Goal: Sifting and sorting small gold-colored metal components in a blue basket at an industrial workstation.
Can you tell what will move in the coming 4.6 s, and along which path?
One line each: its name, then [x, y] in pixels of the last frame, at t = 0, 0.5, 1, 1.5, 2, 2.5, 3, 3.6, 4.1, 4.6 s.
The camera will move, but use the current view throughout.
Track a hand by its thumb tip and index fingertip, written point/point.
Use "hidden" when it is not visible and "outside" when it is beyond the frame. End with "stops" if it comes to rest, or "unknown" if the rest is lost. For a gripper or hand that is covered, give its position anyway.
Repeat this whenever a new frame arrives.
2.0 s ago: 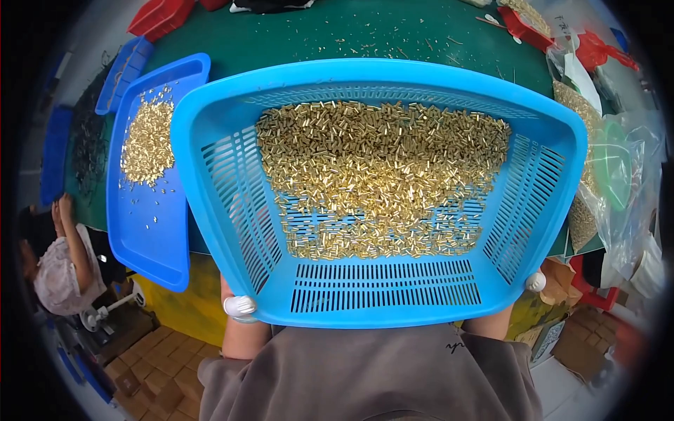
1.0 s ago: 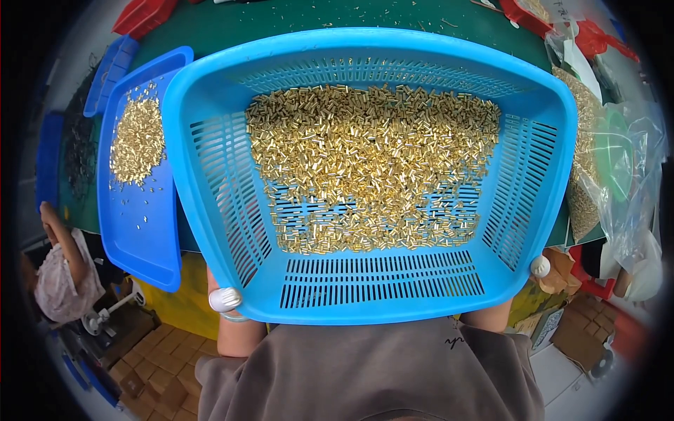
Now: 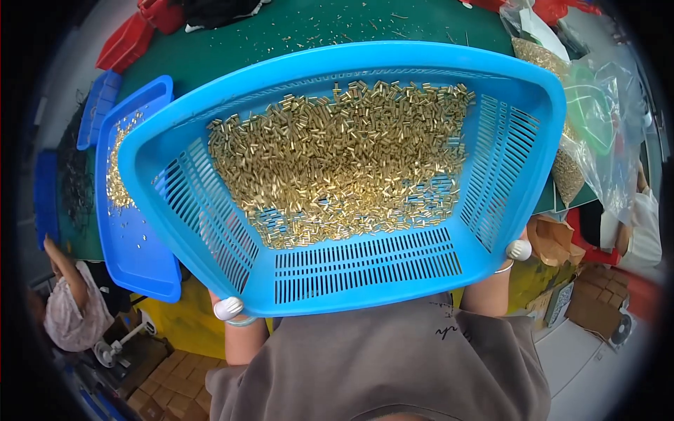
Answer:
light blue slotted plastic basket: [348, 177] [351, 172] [346, 179] [333, 190] [327, 207] [326, 219] [325, 224] [354, 209] [389, 201] [390, 184]
left hand: [237, 305]/[219, 233] [240, 290]/[225, 219] [240, 295]/[225, 226] [238, 299]/[223, 230] [243, 302]/[222, 233] [241, 302]/[223, 239] [239, 301]/[221, 240] [242, 301]/[232, 237] [247, 298]/[240, 233] unknown
right hand: [507, 245]/[497, 173] [499, 237]/[487, 170] [501, 242]/[487, 170] [462, 236]/[460, 191] [474, 250]/[459, 193] [490, 263]/[467, 201] [498, 271]/[476, 209] [507, 245]/[487, 184] [514, 245]/[497, 184] [513, 245]/[501, 183]

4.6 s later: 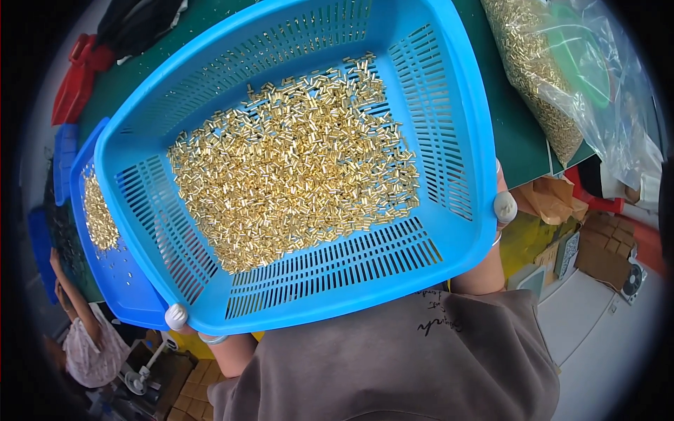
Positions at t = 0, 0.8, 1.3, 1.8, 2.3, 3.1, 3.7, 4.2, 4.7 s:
light blue slotted plastic basket: [300, 165] [291, 152] [292, 155] [273, 185] [239, 218] [222, 252] [225, 264] [240, 265] [287, 195]
right hand: [504, 212]/[459, 131] [493, 199]/[453, 129] [496, 179]/[449, 130] unknown

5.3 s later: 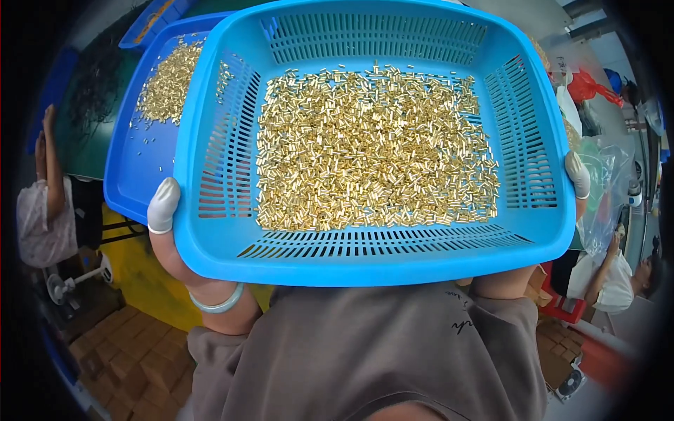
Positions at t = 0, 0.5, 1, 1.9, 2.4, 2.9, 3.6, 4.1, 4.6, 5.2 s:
light blue slotted plastic basket: [376, 145] [338, 181] [386, 149] [449, 100] [449, 89] [440, 80] [379, 110] [386, 82] [395, 85] [383, 89]
left hand: [160, 186]/[193, 152] [157, 192]/[180, 167] [163, 182]/[190, 143] [168, 163]/[223, 117] [170, 158]/[226, 111] [197, 152]/[237, 113] [219, 149]/[247, 125] [218, 122]/[252, 100] [213, 125]/[247, 96] [209, 158]/[232, 112]
right hand: [578, 159]/[541, 128] [571, 171]/[546, 142] [582, 166]/[548, 135] [576, 149]/[548, 112] [570, 143]/[543, 111] [569, 128]/[545, 102] [525, 137]/[506, 134] [544, 127]/[525, 122] [553, 133]/[535, 126] [552, 138]/[531, 126]

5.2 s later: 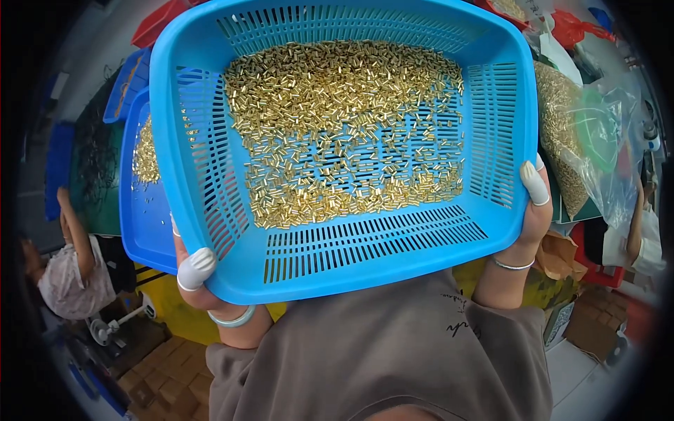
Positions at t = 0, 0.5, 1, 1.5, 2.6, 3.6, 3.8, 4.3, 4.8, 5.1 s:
light blue slotted plastic basket: [349, 140] [348, 140] [341, 139] [349, 142] [366, 138] [355, 122] [349, 126] [346, 136] [339, 133] [337, 134]
left hand: [203, 263]/[188, 193] [210, 262]/[193, 188] [209, 270]/[196, 196] [207, 265]/[199, 178] [198, 269]/[195, 188] [198, 268]/[201, 194] [196, 273]/[197, 199] [199, 280]/[193, 196] [210, 282]/[198, 199] [212, 278]/[202, 201]

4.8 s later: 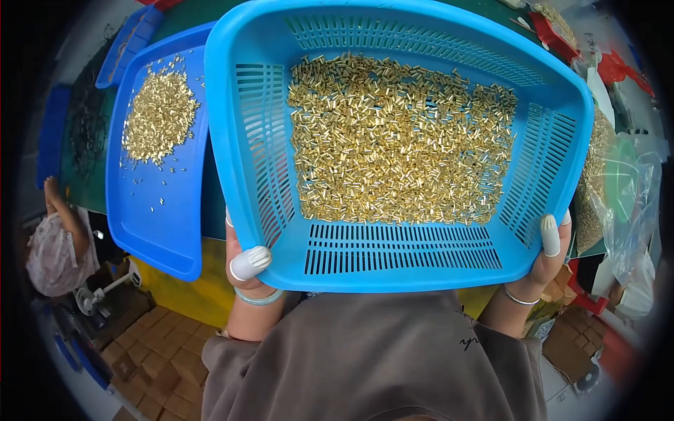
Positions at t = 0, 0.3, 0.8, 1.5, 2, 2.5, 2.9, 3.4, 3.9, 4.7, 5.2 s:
light blue slotted plastic basket: [396, 143] [394, 143] [397, 145] [396, 147] [368, 162] [373, 159] [388, 157] [398, 159] [421, 155] [452, 139] [437, 149]
left hand: [258, 255]/[255, 178] [260, 251]/[258, 181] [254, 257]/[259, 181] [257, 256]/[259, 172] [265, 263]/[257, 173] [265, 259]/[256, 172] [259, 254]/[254, 174] [251, 242]/[254, 175] [250, 247]/[263, 173] [245, 250]/[262, 172] [243, 242]/[258, 173]
right hand: [549, 219]/[547, 189] [549, 220]/[547, 189] [552, 221]/[544, 187] [554, 220]/[544, 186] [548, 229]/[537, 187] [549, 224]/[537, 182] [553, 221]/[541, 181] [552, 211]/[539, 178] [553, 209]/[538, 174] [551, 207]/[544, 189] [552, 210]/[543, 175]

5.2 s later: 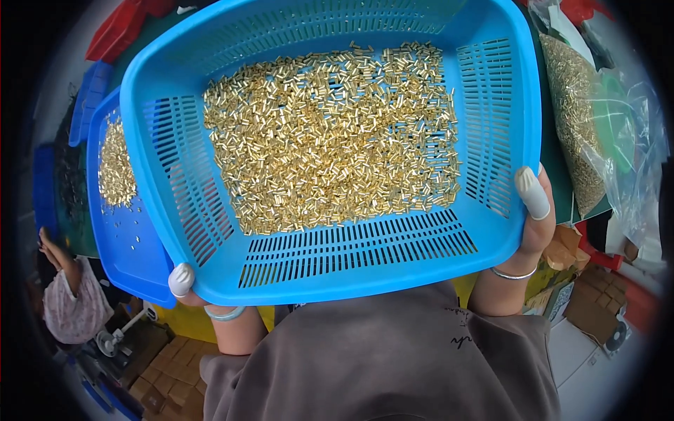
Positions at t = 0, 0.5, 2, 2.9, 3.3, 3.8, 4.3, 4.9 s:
light blue slotted plastic basket: [335, 142] [305, 209] [352, 179] [407, 119] [399, 110] [379, 105] [356, 113] [321, 175]
left hand: [176, 276]/[182, 210] [179, 270]/[191, 230] [179, 286]/[180, 222] [171, 282]/[182, 190] [179, 287]/[187, 186] [178, 279]/[186, 196] [180, 284]/[177, 197] [169, 291]/[175, 221]
right hand: [524, 178]/[502, 142] [519, 171]/[491, 144] [526, 174]/[508, 149] [525, 173]/[514, 153] [523, 178]/[517, 157] [522, 182]/[513, 155] [518, 192]/[513, 173] [527, 205]/[503, 160]

